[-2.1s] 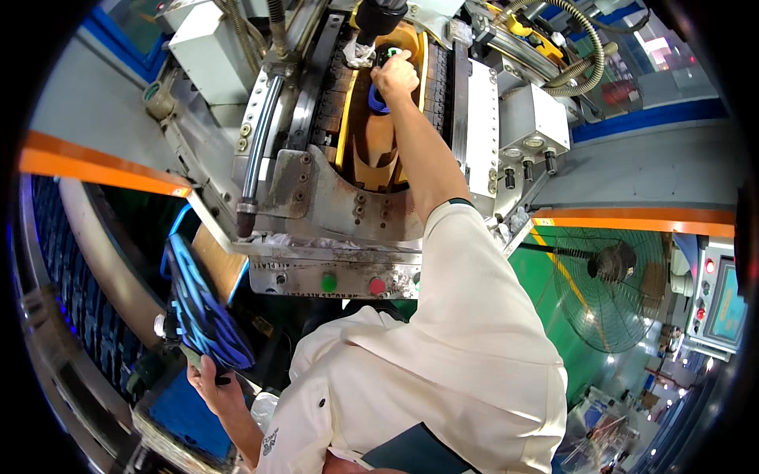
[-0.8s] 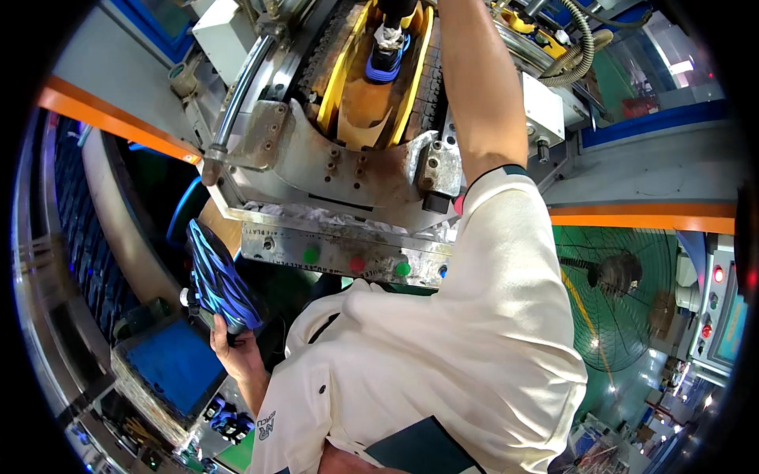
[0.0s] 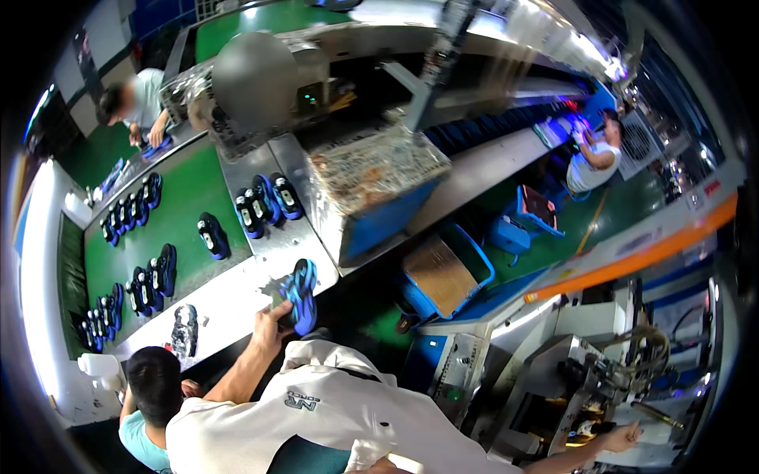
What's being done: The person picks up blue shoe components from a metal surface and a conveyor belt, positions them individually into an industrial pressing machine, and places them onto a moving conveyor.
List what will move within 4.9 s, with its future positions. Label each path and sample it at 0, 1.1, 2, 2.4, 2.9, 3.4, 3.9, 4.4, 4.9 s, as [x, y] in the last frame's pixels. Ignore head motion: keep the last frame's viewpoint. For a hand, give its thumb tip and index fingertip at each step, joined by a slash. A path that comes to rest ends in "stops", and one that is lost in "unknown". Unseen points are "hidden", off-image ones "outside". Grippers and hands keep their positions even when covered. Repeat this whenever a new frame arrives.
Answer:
black and blue shoe: [300, 296] [203, 165] hidden hidden hidden hidden hidden hidden hidden
black and blue shoe: [553, 426] [553, 426] [553, 426] [553, 426] [552, 427] [541, 411] [487, 309] [492, 341] [500, 349]
black and blue shoe: hidden [305, 0] [428, 261] [519, 425] outside [551, 447] [559, 425] [558, 432] [558, 432]
left hand: [288, 302]/[288, 301] [218, 180]/[204, 179] [398, 244]/[446, 263] [498, 422]/[513, 406] [544, 433]/[551, 416] [533, 392]/[533, 381] [467, 295]/[456, 292] [476, 326]/[464, 321] [481, 332]/[473, 328]
right hand: [637, 420]/[637, 423] [306, 1]/outside [481, 258]/[498, 228] [500, 431]/[517, 435] outside [560, 445]/[555, 458] [556, 420]/[565, 434] [481, 375]/[493, 373] [659, 424]/[657, 432]

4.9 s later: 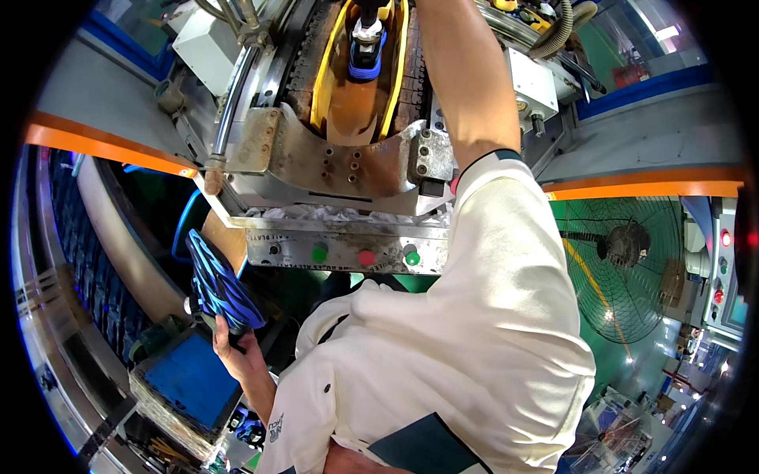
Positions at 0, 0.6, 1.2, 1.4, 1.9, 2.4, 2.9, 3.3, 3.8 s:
black and blue shoe: [222, 286] [232, 353] [291, 447] [281, 456] [273, 463] [253, 466] [258, 467] stops
black and blue shoe: hidden hidden hidden hidden outside outside outside [159, 376] [396, 199]
left hand: [216, 321]/[220, 312] [249, 372]/[245, 363] [299, 436]/[300, 431] [291, 447]/[295, 443] [274, 454]/[278, 452] [263, 445]/[269, 451] outside/[224, 451] [171, 423]/[163, 395] [323, 207]/[318, 178]

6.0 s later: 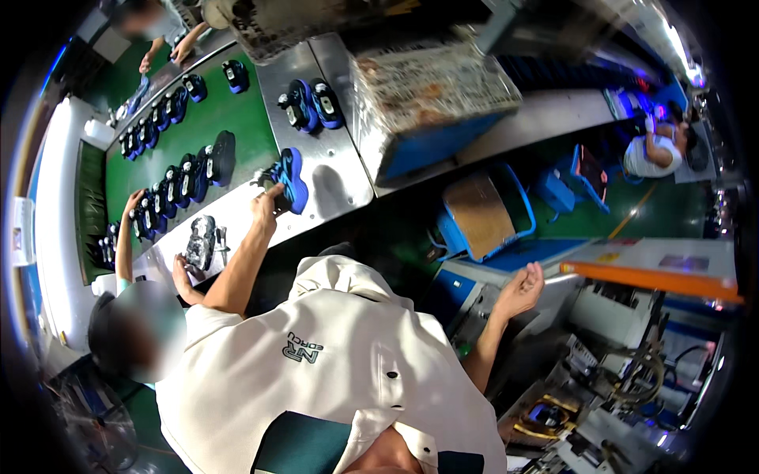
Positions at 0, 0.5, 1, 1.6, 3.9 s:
black and blue shoe: [286, 181] [268, 99] [275, 110] [291, 89] [291, 89]
left hand: [281, 185]/[278, 188] [294, 132]/[276, 130] [311, 118]/[301, 114] [301, 106]/[298, 104] outside
right hand: [524, 272]/[533, 264] [497, 76]/[515, 65] [490, 79]/[507, 68] [478, 82]/[497, 67] [478, 57]/[500, 43]

